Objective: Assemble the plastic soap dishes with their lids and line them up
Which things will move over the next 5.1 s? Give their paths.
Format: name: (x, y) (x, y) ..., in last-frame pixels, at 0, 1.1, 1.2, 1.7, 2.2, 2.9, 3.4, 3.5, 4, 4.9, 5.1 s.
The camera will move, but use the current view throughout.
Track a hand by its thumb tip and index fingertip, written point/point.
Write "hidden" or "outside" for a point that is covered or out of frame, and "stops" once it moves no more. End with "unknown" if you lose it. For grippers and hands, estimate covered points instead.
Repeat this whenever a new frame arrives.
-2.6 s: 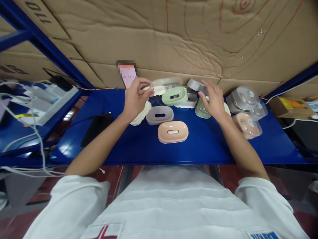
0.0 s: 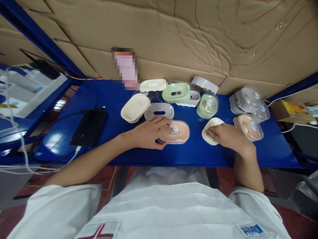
peach soap dish: (175, 132) (177, 134) (177, 135) (219, 101) (226, 100) (228, 96) stops
clear plastic lid: (174, 130) (177, 131) (177, 132) (222, 100) (228, 98) (230, 94) stops
cream soap dish base: (213, 131) (206, 137) (206, 137) (206, 137) (206, 137) (206, 137) (206, 137) (206, 138) (182, 135) (180, 139) hidden
gray slotted soap tray: (205, 84) (205, 84) (205, 84) (205, 84) (205, 84) (205, 84) (203, 101) (200, 101) (198, 103) (181, 127) (179, 125)
gray slotted soap tray: (160, 112) (160, 112) (160, 112) (160, 112) (160, 114) (165, 121) (153, 116) stops
left hand: (165, 140)/(172, 132) (168, 140)/(176, 133) (169, 140)/(176, 132) (169, 138)/(178, 131) (166, 129)/(169, 125) (165, 130)/(169, 128) (172, 137)/(182, 133) (185, 152)/(197, 146) (176, 148)/(173, 141) (175, 139)/(178, 135) (174, 140)/(176, 133)
right hand: (205, 131)/(209, 137) (184, 143)/(178, 120) (179, 148)/(173, 123) (217, 114)/(228, 95) (215, 108)/(235, 92) (217, 106)/(226, 90) (202, 109)/(201, 104) (200, 111)/(199, 105) (196, 115)/(196, 106) (180, 142)/(178, 131) (181, 139)/(176, 129)

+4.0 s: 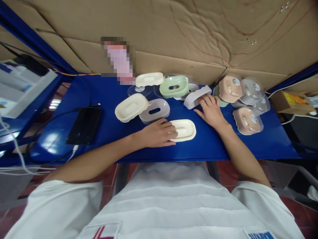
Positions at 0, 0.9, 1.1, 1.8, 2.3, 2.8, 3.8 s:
gray slotted soap tray: (197, 97) (179, 122) (178, 120) (176, 122) (177, 122) (179, 117) (177, 117)
clear plastic lid: hidden hidden hidden (172, 77) (181, 79) (182, 112) (177, 114)
left hand: (176, 143)/(173, 136) (174, 135)/(177, 130) (174, 135)/(176, 128) (169, 134)/(173, 127) (171, 133)/(170, 129) (169, 123)/(173, 108) (170, 125)/(171, 115)
right hand: (196, 109)/(195, 100) (180, 137)/(177, 126) (180, 134)/(175, 124) (179, 135)/(172, 126) (183, 79)/(187, 68) (196, 121)/(195, 106) (185, 129)/(180, 115)

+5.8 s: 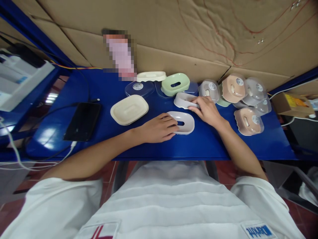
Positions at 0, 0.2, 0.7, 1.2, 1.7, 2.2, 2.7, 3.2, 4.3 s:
gray slotted soap tray: (179, 123) (180, 123) (177, 124) (179, 120) (179, 120) (179, 120) (179, 120) (179, 120) (173, 101)
cream soap dish base: (129, 110) (129, 110) (129, 110) (126, 108) (146, 129) (178, 136) (181, 122) (170, 104) (164, 113)
gray slotted soap tray: (187, 101) (189, 101) (179, 113) (202, 96) (217, 114) (224, 116) stops
cream soap dish base: (185, 107) (188, 109) (188, 109) (188, 109) (188, 109) (184, 106) (183, 114) (183, 121) (194, 124)
left hand: (174, 133)/(176, 131) (174, 133)/(177, 132) (173, 134)/(176, 134) (162, 116)/(158, 112) (154, 140)/(154, 137) (180, 154)/(187, 141) (176, 135)/(186, 133) (168, 119)/(176, 112) (163, 123)/(168, 122)
right hand: (189, 107)/(191, 105) (190, 107)/(191, 105) (178, 132)/(177, 124) (200, 107)/(198, 100) (204, 118)/(207, 108) (189, 120)/(185, 114) (195, 128)/(190, 128) (193, 126)/(190, 113) (181, 112)/(178, 108)

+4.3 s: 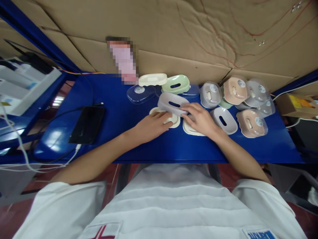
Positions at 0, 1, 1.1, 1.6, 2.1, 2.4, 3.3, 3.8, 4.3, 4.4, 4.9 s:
gray slotted soap tray: (174, 104) (167, 116) (168, 117) (168, 117) (168, 118) (168, 118) (188, 91) stops
cream soap dish base: (165, 118) (168, 126) (169, 128) (168, 127) hidden hidden hidden hidden hidden hidden hidden
gray slotted soap tray: (224, 120) (224, 120) (224, 120) (224, 120) (224, 120) (224, 120) (224, 120) (224, 120) (210, 118) (201, 116) (178, 119)
cream soap dish base: (194, 127) (194, 127) (194, 127) (194, 127) (194, 127) (194, 127) (194, 127) (189, 128) (181, 126) (180, 124) (177, 129)
green slotted soap tray: (175, 85) (175, 85) (175, 85) (175, 85) (175, 85) (175, 85) (166, 94) (165, 99) stops
clear plastic lid: (190, 91) (190, 91) (190, 91) (182, 104) (169, 114) (169, 114) (188, 87) (191, 89) stops
left hand: (164, 126)/(170, 124) (163, 125)/(166, 123) (162, 127)/(166, 124) (163, 127)/(167, 102) (165, 128)/(169, 105) (168, 128)/(170, 105) (161, 110)/(162, 99) (179, 146)/(187, 137) (172, 133)/(178, 133) (172, 132)/(181, 126) (171, 131)/(176, 119)
right hand: (182, 115)/(179, 111) (188, 99)/(190, 86) (185, 101)/(189, 87) (184, 113)/(182, 100) (174, 128)/(166, 115) (175, 130)/(166, 116) (187, 99)/(190, 87) (198, 129)/(192, 125) (208, 124)/(208, 118) (200, 124)/(198, 117) (180, 131)/(172, 124)

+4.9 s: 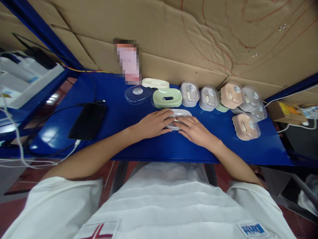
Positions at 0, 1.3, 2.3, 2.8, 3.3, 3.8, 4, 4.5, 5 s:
gray slotted soap tray: (179, 119) (184, 120) (186, 122) (189, 121) (184, 119) (182, 120) (182, 119) (212, 95) (213, 93)
green slotted soap tray: (167, 98) (171, 96) (162, 103) (162, 103) (162, 103) (162, 103) (162, 103) (163, 104) (172, 120)
clear plastic lid: (165, 94) (165, 94) (179, 114) (192, 119) (185, 115) (182, 116) (183, 116) (213, 91) (214, 90)
left hand: (171, 130)/(176, 119) (164, 105)/(163, 100) (168, 102)/(171, 106) (175, 132)/(183, 120) (172, 124)/(177, 114) (172, 123)/(174, 115) (172, 123)/(174, 113) (164, 117)/(170, 111) (166, 104)/(169, 102)
right hand: (179, 131)/(172, 124) (185, 131)/(182, 126) (185, 124)/(179, 109) (195, 135)/(192, 110) (185, 130)/(183, 109) (181, 134)/(177, 112) (184, 131)/(179, 114) (202, 99)/(215, 87) (181, 127)/(178, 108)

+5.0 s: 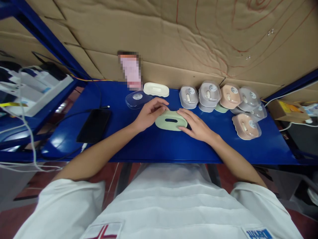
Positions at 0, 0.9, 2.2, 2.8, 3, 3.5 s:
green slotted soap tray: (171, 120) (191, 119) (178, 120) (178, 121) (176, 121) (174, 121)
cream soap dish base: (156, 90) (167, 113) (175, 129) hidden hidden hidden
clear plastic lid: (138, 100) (138, 100) (156, 108) (176, 118) stops
left hand: (166, 107)/(169, 105) (165, 122)/(170, 121) (155, 116)/(158, 106) (174, 128)/(177, 120) (173, 130)/(176, 121) (172, 128)/(172, 119)
right hand: (181, 128)/(177, 110) (190, 124)/(185, 117) (181, 130)/(175, 123) (179, 132)/(177, 112) (180, 131)/(175, 113) (178, 131)/(174, 114)

